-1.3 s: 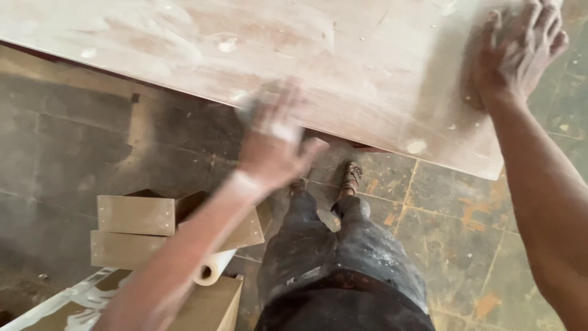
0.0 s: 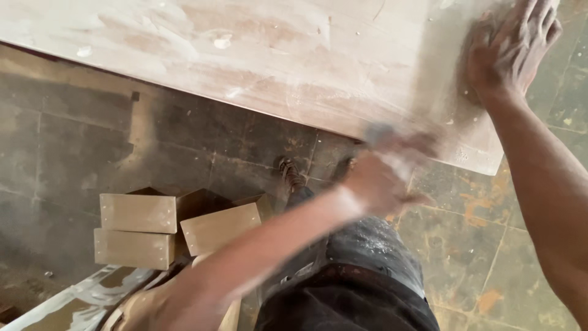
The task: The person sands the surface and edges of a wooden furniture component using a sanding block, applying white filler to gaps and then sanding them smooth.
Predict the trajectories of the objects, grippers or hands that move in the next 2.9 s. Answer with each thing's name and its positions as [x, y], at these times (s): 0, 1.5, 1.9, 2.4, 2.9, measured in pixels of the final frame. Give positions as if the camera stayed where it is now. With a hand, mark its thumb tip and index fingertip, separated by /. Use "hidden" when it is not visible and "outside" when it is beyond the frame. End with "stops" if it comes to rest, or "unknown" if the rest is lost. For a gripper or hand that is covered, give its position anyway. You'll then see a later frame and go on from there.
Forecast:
grey sandpaper sanding pad: [388, 137] [332, 127] [357, 132] [402, 143] [340, 119]
left hand: [424, 191]/[427, 141] [381, 169]/[384, 131] [390, 161]/[420, 153] [393, 157]/[444, 150] [357, 144]/[379, 122]
right hand: [491, 26]/outside [502, 34]/outside [502, 34]/[528, 2] [506, 38]/[527, 10] [506, 40]/[543, 3]

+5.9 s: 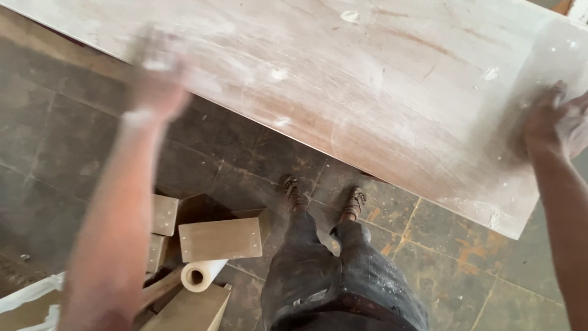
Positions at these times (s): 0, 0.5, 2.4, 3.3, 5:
grey sandpaper sanding pad: [156, 46] [166, 59] [283, 100] [140, 63] [119, 52]
left hand: [214, 59]/[203, 33] [234, 72]/[240, 79] [302, 118]/[309, 98] [213, 83]/[201, 59] [184, 47]/[161, 19]

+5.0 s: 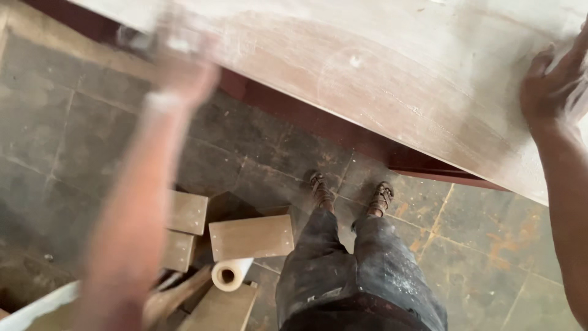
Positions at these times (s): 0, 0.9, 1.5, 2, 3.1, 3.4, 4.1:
grey sandpaper sanding pad: [149, 40] [389, 54] [580, 64] outside outside outside outside
left hand: [215, 32]/[189, 3] [370, 58]/[385, 62] outside outside outside stops
right hand: [555, 59]/outside [367, 115]/[397, 69] [533, 20]/outside outside outside outside [257, 10]/outside

